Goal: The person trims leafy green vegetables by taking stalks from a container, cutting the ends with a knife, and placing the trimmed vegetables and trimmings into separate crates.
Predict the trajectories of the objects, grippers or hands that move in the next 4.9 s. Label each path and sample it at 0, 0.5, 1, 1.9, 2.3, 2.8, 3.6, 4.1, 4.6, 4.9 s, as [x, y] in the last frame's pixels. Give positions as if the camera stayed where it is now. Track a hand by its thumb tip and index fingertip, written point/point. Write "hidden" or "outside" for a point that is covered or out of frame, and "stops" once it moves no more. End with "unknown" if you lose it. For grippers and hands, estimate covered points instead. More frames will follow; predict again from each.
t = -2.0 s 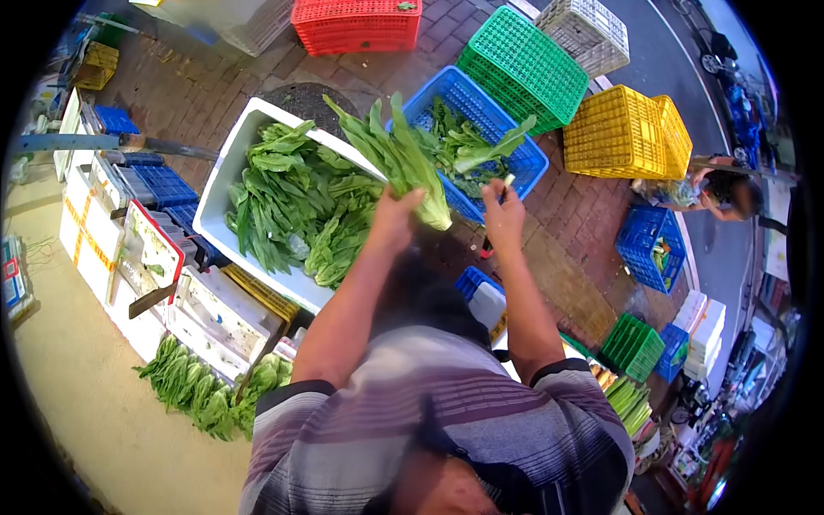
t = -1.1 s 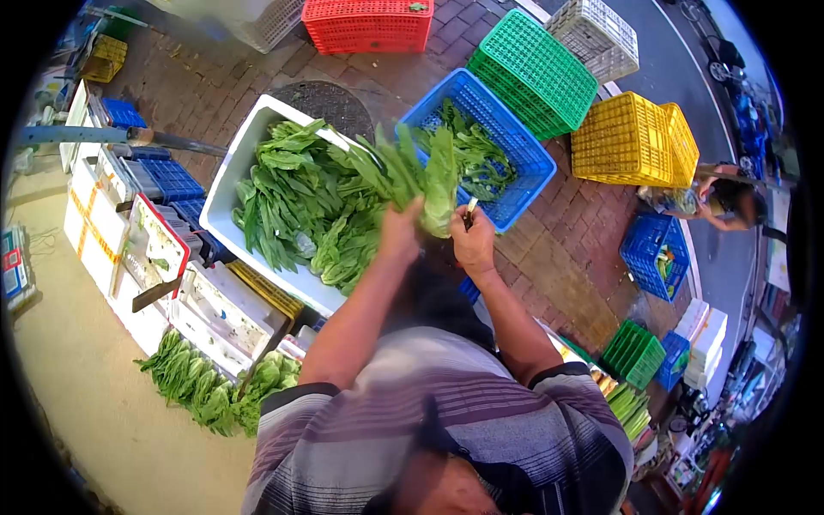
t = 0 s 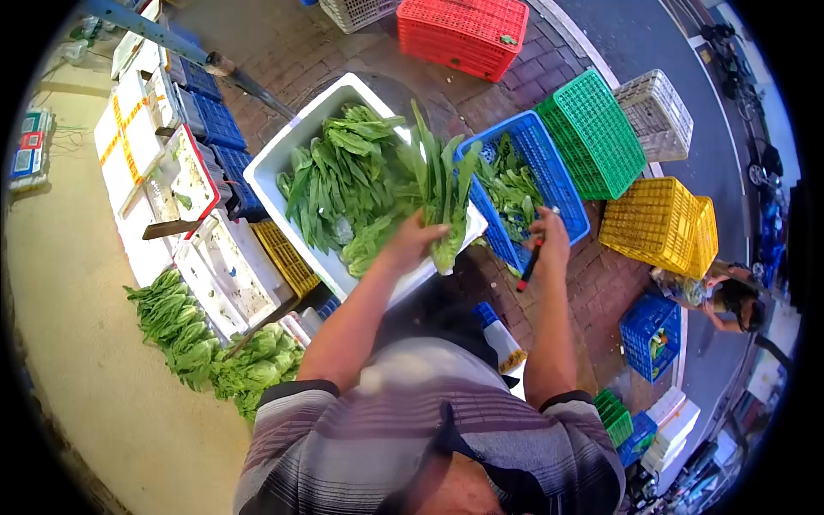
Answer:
knife with red and black handle: [533, 257] [503, 269] [544, 253] [498, 269] [537, 249] [463, 250] [389, 253] [340, 262] [353, 138] [360, 170]
long-leaf lettuce head: [440, 193] [465, 205] [474, 209] [456, 216] [405, 208] [191, 311] [172, 335] [178, 342] hidden hidden
long-leaf lettuce head: hidden hidden hidden hidden hidden hidden hidden [301, 156] [332, 148] [318, 162]
left hand: [446, 227]/[447, 208] [471, 238]/[469, 219] [468, 239]/[474, 226] [429, 230]/[452, 237] [399, 232]/[409, 223] [199, 307]/[205, 304] [171, 331]/[172, 342] [162, 344]/[163, 360] [204, 280]/[210, 279] [281, 206]/[283, 201]
right hand: [554, 213]/[540, 211] [482, 219]/[482, 209] [558, 205]/[559, 198] [494, 214]/[489, 212] [552, 206]/[545, 214] [453, 209]/[453, 218] [363, 207]/[366, 219] [324, 227]/[326, 230] [357, 145]/[365, 140] [352, 175]/[360, 174]

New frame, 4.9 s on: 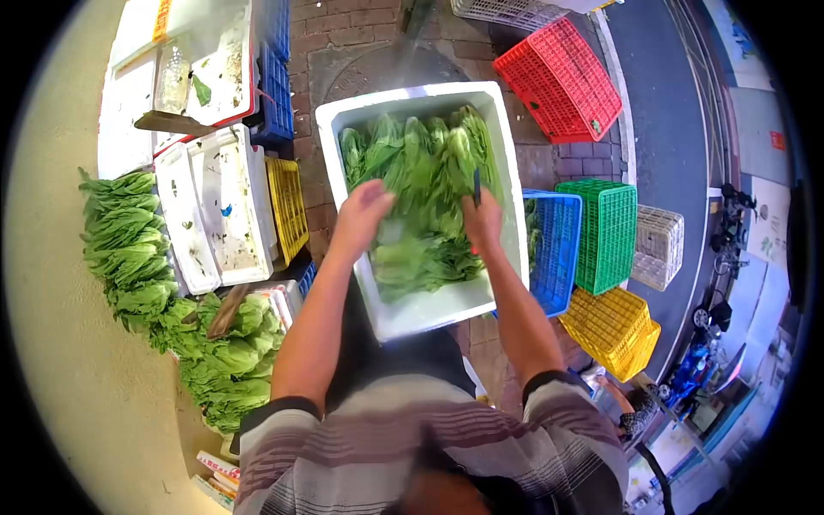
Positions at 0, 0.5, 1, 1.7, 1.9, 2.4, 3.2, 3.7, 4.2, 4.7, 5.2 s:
knife with red and black handle: [476, 200] [504, 281] [547, 296] [593, 335] [593, 351] [592, 353] [603, 337] [596, 348] [583, 373] [570, 362] [564, 329]
long-leaf lettuce head: [457, 174] [480, 249] [545, 295] [590, 318] [606, 320] [606, 331] [596, 336] [583, 343] [572, 353] [581, 304] [460, 217]
left hand: [389, 197]/[379, 183] [464, 252]/[457, 229] [530, 303]/[526, 286] [572, 322]/[580, 304] [589, 324]/[596, 306] [601, 333]/[602, 313] [596, 338]/[597, 314] [598, 321]/[593, 316] [650, 308]/[646, 291] [575, 320]/[573, 317] [481, 260]/[470, 229]
right hand: [467, 199]/[471, 202] [493, 281]/[493, 267] [551, 310]/[560, 285] [599, 327]/[594, 314] [617, 317]/[607, 307] [613, 324]/[607, 324] [600, 328]/[603, 319] [595, 342]/[596, 333] [582, 364]/[584, 358] [568, 358]/[580, 348] [588, 321]/[579, 316]

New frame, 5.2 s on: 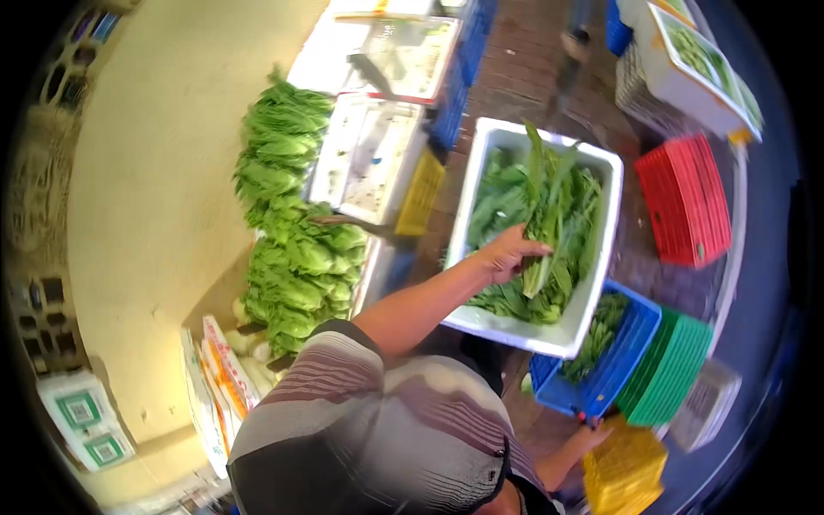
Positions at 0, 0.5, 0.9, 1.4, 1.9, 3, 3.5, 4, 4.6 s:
knife with red and black handle: [586, 420] [570, 345] [554, 318] [529, 250] [524, 195] [583, 300] [605, 337] [613, 363] [591, 407]
long-leaf lettuce head: [546, 212] [260, 158] [262, 160] [273, 163] hidden hidden hidden hidden hidden
large long-leaf lettuce head: hidden hidden hidden [529, 188] [518, 188] [571, 317] [590, 330] [595, 344] [620, 359]
left hand: [548, 249]/[551, 230] [279, 155]/[273, 161] [273, 156]/[260, 162] [264, 157]/[253, 164] [365, 169]/[367, 170] [567, 307]/[585, 284] [587, 339]/[606, 320] [590, 357]/[615, 344] [616, 388]/[646, 374]
right hand: [611, 424]/[606, 415] [596, 312]/[588, 317] [563, 285]/[562, 293] [528, 209]/[536, 220] [514, 187]/[526, 193] [581, 313]/[606, 296] [604, 352]/[615, 332] [616, 373]/[624, 353] [625, 386]/[632, 378]

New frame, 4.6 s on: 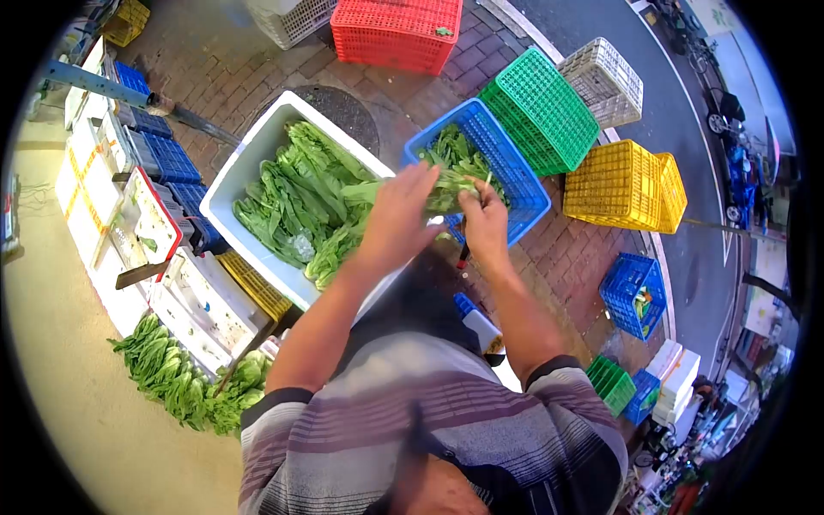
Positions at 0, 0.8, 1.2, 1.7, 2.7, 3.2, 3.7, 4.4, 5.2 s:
knife with red and black handle: [467, 241] [458, 247] [445, 249] [460, 226] [453, 258] [455, 239] [451, 258] [434, 230] [362, 224]
large long-leaf lettuce head: [418, 193] [368, 180] [387, 193] [372, 178] [402, 155] [390, 171] [348, 173] [167, 405] [170, 383]
left hand: [439, 215]/[437, 173] [393, 214]/[407, 194] [398, 211]/[410, 192] [409, 205]/[414, 192] [406, 201]/[419, 197] [414, 207]/[421, 203] [378, 209]/[382, 205] [173, 391]/[185, 392] [178, 382]/[179, 389]
right hand: [461, 194]/[463, 180] [448, 211]/[446, 209] [470, 206]/[465, 209] [446, 221]/[451, 217] [452, 208]/[449, 213] [441, 225]/[443, 228] [451, 204]/[440, 212] [416, 182]/[414, 200] [332, 206]/[342, 206]

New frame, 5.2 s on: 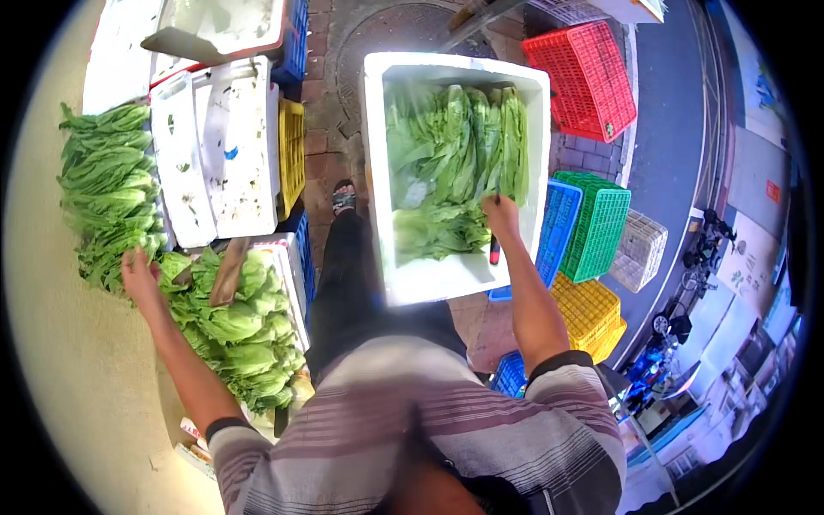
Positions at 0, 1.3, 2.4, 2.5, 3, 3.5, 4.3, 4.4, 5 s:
knife with red and black handle: [496, 238] [489, 320] [555, 314] [558, 320] [581, 321] [574, 329] [572, 344] [562, 344] [573, 320]
slender light green lettuce head: hidden [445, 238] [548, 278] [550, 281] [565, 287] [606, 282] [610, 287] [609, 281] [592, 271]
left hand: [138, 247]/[129, 251] [427, 259]/[416, 236] [557, 280]/[549, 273] [559, 284]/[552, 278] [579, 290]/[572, 283] [592, 309]/[590, 299] [609, 306]/[602, 301] [604, 303]/[599, 297] [584, 286]/[578, 273]
right hand: [485, 199]/[486, 202] [489, 291]/[479, 292] [548, 321]/[579, 301] [551, 325]/[583, 305] [578, 323]/[589, 306] [603, 327]/[595, 310] [589, 323]/[581, 322] [583, 321]/[577, 315] [571, 318]/[570, 317]

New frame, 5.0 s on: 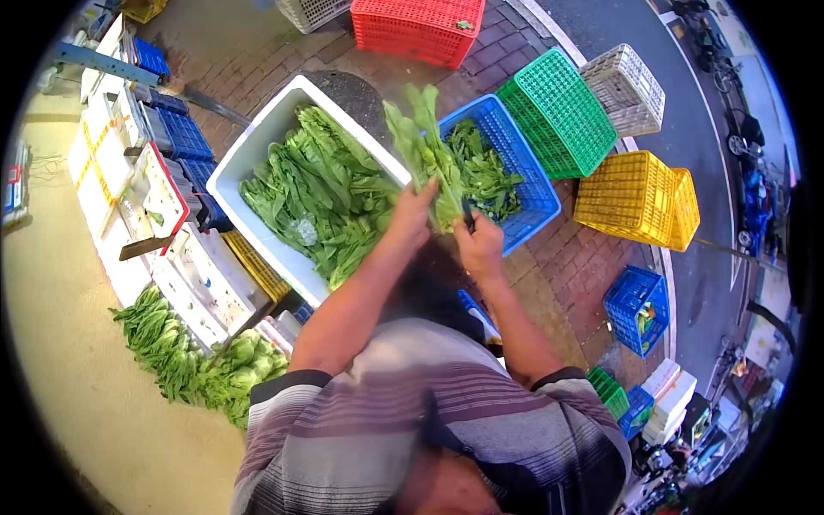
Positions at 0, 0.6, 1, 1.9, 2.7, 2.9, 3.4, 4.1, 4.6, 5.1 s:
knife with red and black handle: [469, 221] [478, 242] [461, 234] [475, 240] [429, 200] [433, 201] [494, 230] [485, 224] [476, 222] [337, 222]
slender light green lettuce head: [429, 157] [427, 159] [427, 150] [408, 142] [384, 172] [381, 176] [406, 189] [404, 204] [350, 211] [250, 248]
left hand: [434, 179]/[433, 173] [432, 179]/[438, 179] [425, 174]/[437, 173] [403, 180]/[392, 166] [384, 225]/[365, 205] [378, 232]/[360, 212] [389, 237]/[374, 216] [380, 244]/[370, 221] [336, 250]/[320, 232] [250, 286]/[259, 261]
right hand: [457, 221]/[461, 221] [467, 222]/[475, 211] [445, 217]/[449, 203] [480, 208]/[475, 208] [409, 175]/[413, 157] [417, 186]/[419, 172] [491, 184]/[496, 176] [487, 172]/[483, 180] [467, 175]/[465, 181] [308, 183]/[308, 183]

